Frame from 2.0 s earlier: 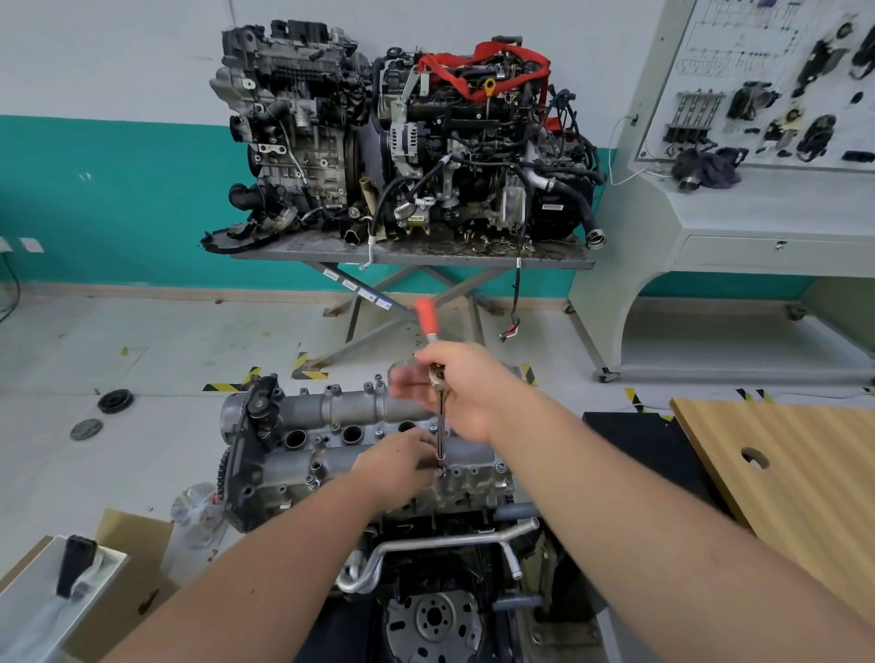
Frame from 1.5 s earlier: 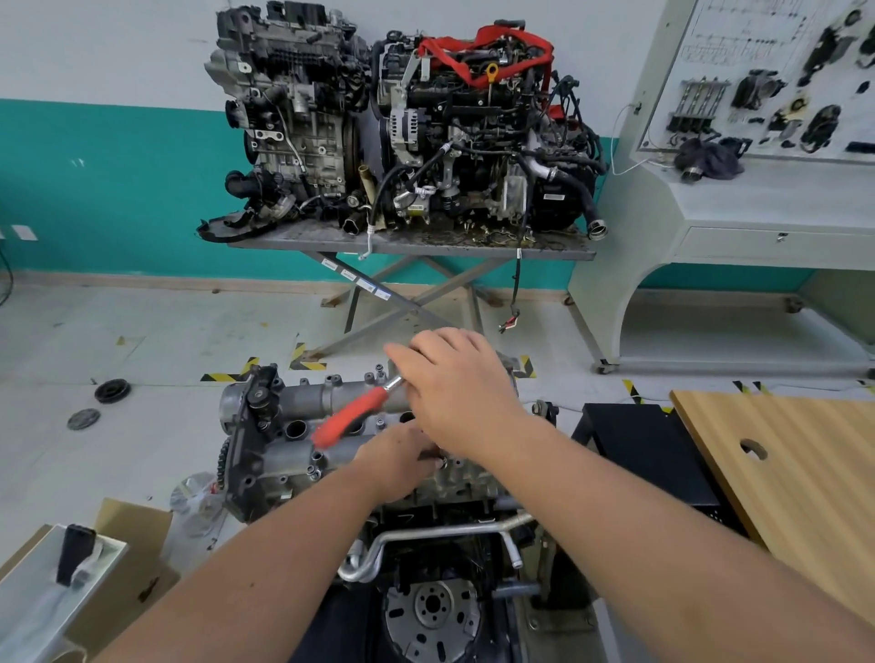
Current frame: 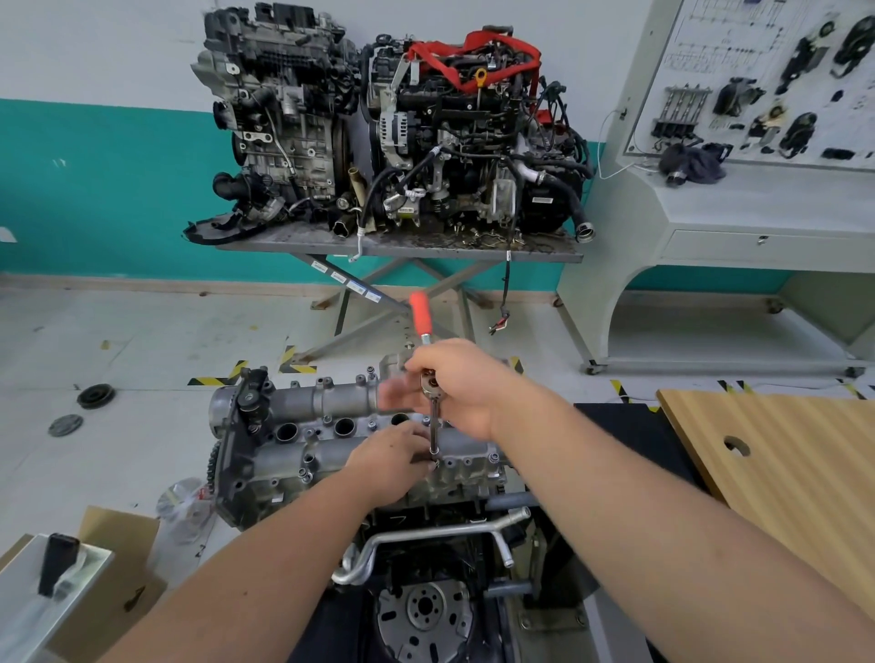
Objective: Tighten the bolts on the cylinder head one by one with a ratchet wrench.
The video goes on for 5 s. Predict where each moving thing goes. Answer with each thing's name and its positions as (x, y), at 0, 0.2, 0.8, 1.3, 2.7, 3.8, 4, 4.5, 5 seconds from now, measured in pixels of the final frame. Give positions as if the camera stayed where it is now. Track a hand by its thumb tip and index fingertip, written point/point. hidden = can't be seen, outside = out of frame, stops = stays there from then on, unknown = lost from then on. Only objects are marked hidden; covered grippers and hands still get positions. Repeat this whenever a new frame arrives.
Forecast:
red-handled ratchet wrench with extension: (427, 347) (479, 362) (378, 383) (485, 379) (383, 382) (387, 396) (384, 367) (475, 382) (385, 381)
right hand: (407, 365)/(401, 368) (423, 342)/(417, 343) (392, 364)/(397, 351) (430, 343)/(424, 330) (419, 369)/(409, 358) (407, 380)/(399, 353) (403, 356)/(416, 359) (416, 352)/(401, 337) (400, 365)/(405, 342)

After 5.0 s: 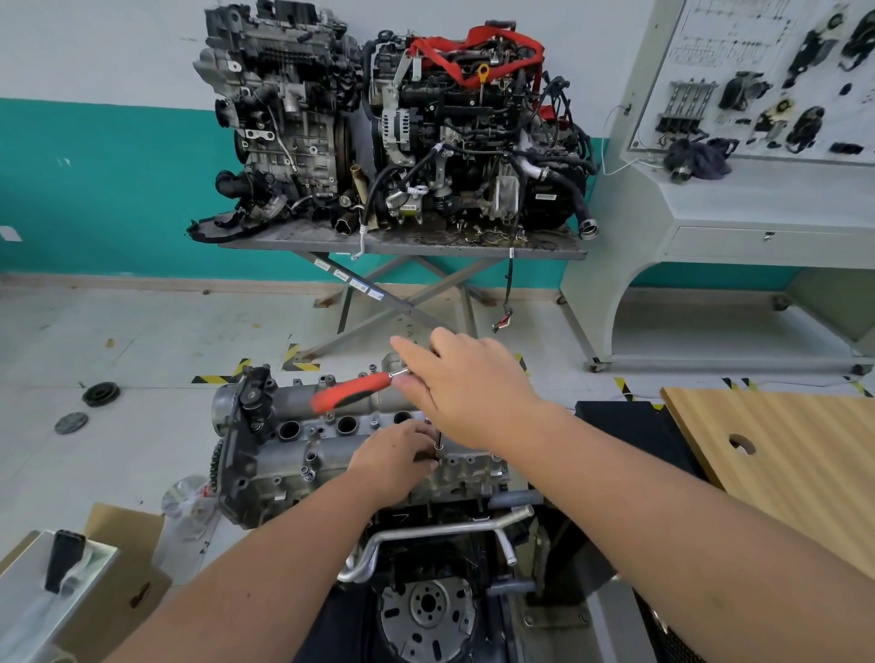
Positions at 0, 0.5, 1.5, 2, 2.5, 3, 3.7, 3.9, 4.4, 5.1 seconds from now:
red-handled ratchet wrench with extension: (387, 379) (488, 369) (449, 346) (422, 417) (417, 343) (452, 348) (378, 360) (390, 348) (381, 351) (397, 358)
right hand: (402, 363)/(407, 340) (441, 336)/(434, 342) (416, 349)/(407, 356) (431, 374)/(409, 351) (423, 350)/(426, 373) (421, 339)/(412, 352) (366, 368)/(382, 382) (376, 350)/(388, 337) (368, 345)/(394, 353) (423, 365)/(397, 360)

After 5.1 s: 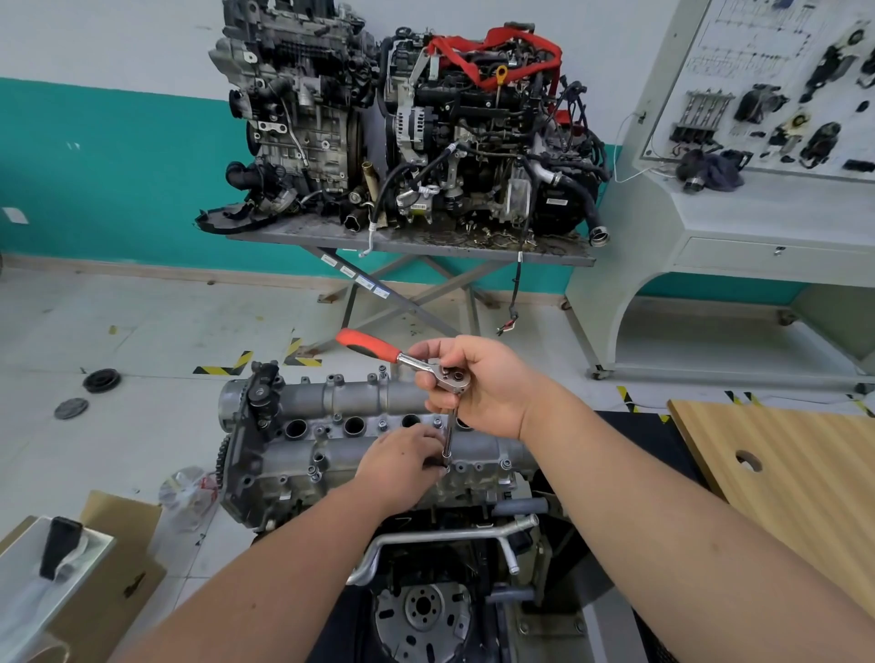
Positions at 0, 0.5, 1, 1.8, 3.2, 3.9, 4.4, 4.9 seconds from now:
red-handled ratchet wrench with extension: (413, 362) (412, 360) (410, 356) (470, 347) (476, 352) (395, 397) (470, 350) (480, 411)
right hand: (439, 370)/(413, 364) (435, 372)/(414, 362) (438, 364)/(406, 362) (435, 369)/(467, 358) (446, 352)/(446, 350) (424, 385)/(421, 351) (444, 349)/(443, 355) (442, 364)/(437, 328)

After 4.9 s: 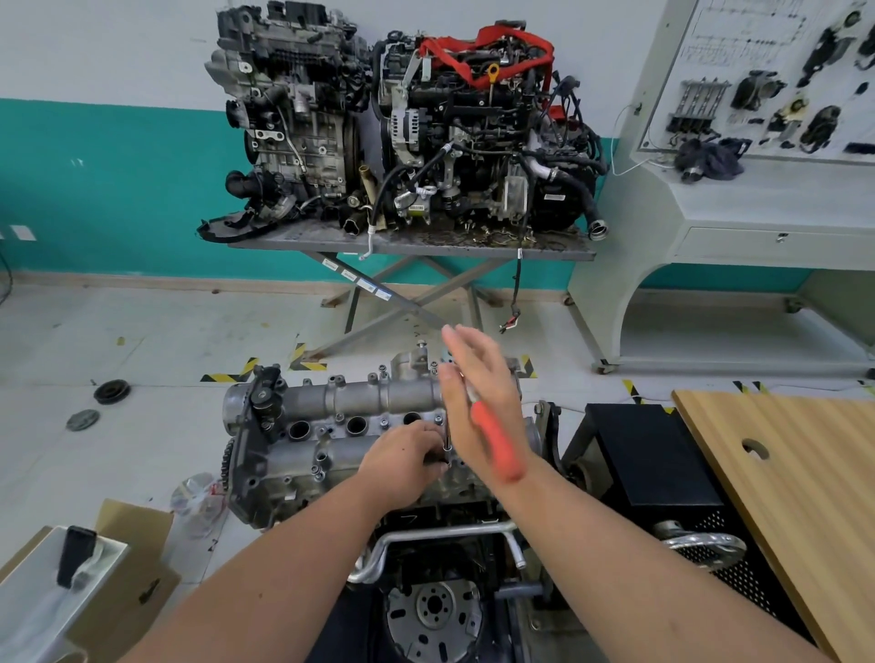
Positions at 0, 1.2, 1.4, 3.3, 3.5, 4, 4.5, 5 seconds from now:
red-handled ratchet wrench with extension: (476, 405) (492, 378) (436, 416) (425, 340) (457, 341) (455, 408) (430, 336) (488, 406)
left hand: (445, 463)/(441, 458) (446, 465)/(447, 447) (444, 463)/(444, 438) (442, 336)/(450, 343) (468, 344)/(458, 357) (476, 362)/(478, 357) (441, 350)/(451, 362) (492, 380)/(460, 377)
right hand: (437, 359)/(431, 324) (438, 352)/(436, 322) (441, 372)/(418, 353) (443, 459)/(455, 443) (434, 455)/(469, 464) (445, 438)/(452, 438) (437, 451)/(461, 461) (436, 452)/(456, 450)

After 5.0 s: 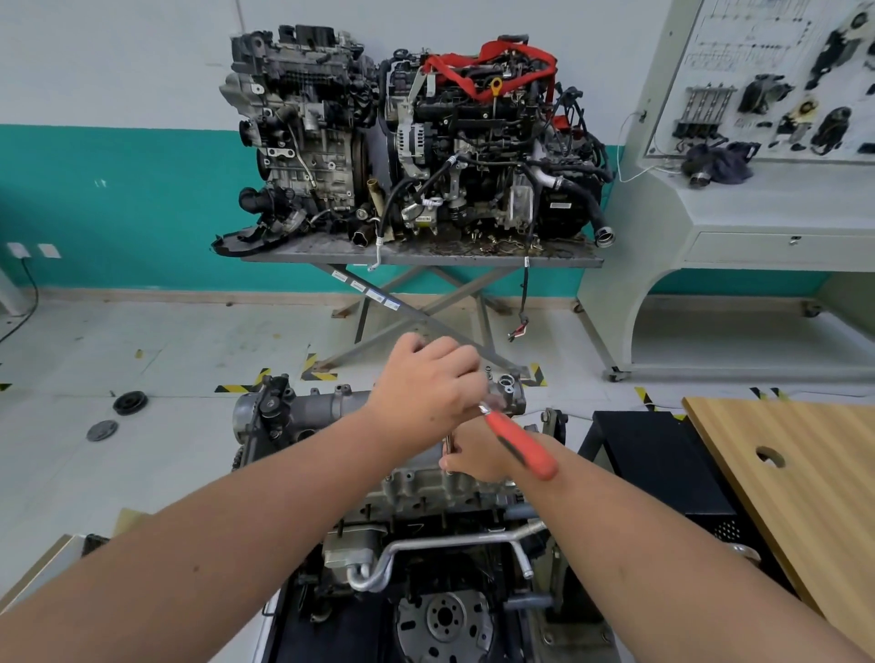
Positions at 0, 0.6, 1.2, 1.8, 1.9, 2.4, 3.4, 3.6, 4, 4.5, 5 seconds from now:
red-handled ratchet wrench with extension: (488, 413) (424, 345) (504, 390) (422, 345) (435, 341) (495, 381) (448, 341) (494, 364) (434, 406) (436, 345) (480, 386)
left hand: (492, 387)/(461, 384) (445, 337)/(465, 357) (491, 383)/(464, 379) (447, 339)/(458, 352) (453, 351)/(460, 359) (495, 377)/(463, 376) (450, 357)/(443, 371) (485, 371)/(460, 369) (455, 353)/(468, 346) (444, 345)/(451, 364) (481, 385)/(455, 376)
right hand: (440, 459)/(460, 457) (443, 457)/(460, 483) (440, 458)/(457, 477) (442, 459)/(469, 483) (443, 458)/(471, 478) (441, 457)/(473, 464) (441, 460)/(470, 468) (441, 459)/(467, 463) (443, 457)/(465, 472) (442, 458)/(472, 466) (442, 460)/(455, 463)

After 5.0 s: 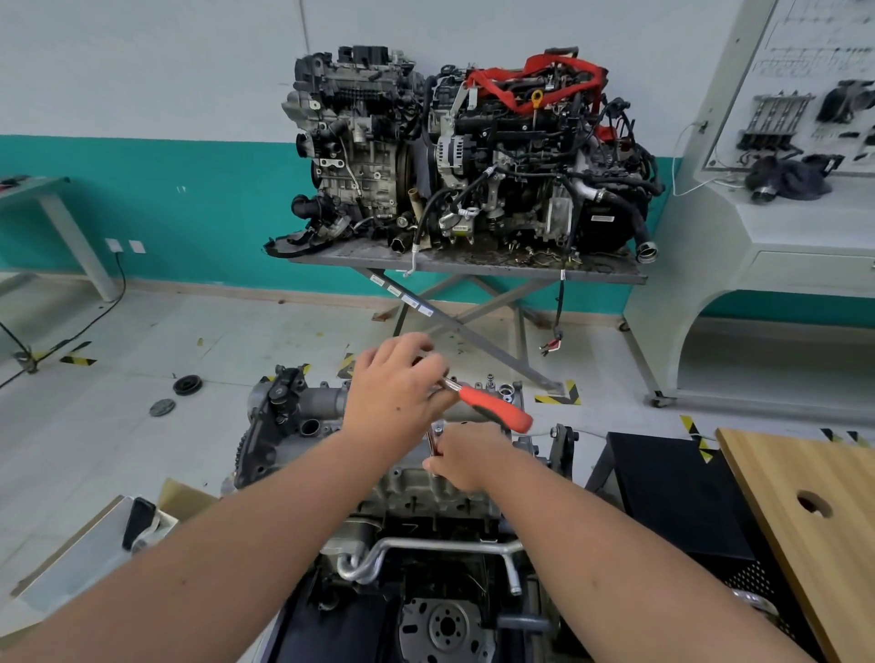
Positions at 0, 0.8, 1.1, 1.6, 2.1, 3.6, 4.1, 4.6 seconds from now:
red-handled ratchet wrench with extension: (459, 390) (440, 343) (477, 395) (406, 404) (406, 351) (391, 393) (441, 343) (442, 398)
left hand: (456, 388)/(439, 378) (441, 350)/(438, 366) (457, 384)/(440, 385) (425, 357)/(443, 339) (409, 351)/(436, 355) (420, 346)/(448, 352) (433, 345)/(419, 366) (447, 363)/(449, 371)

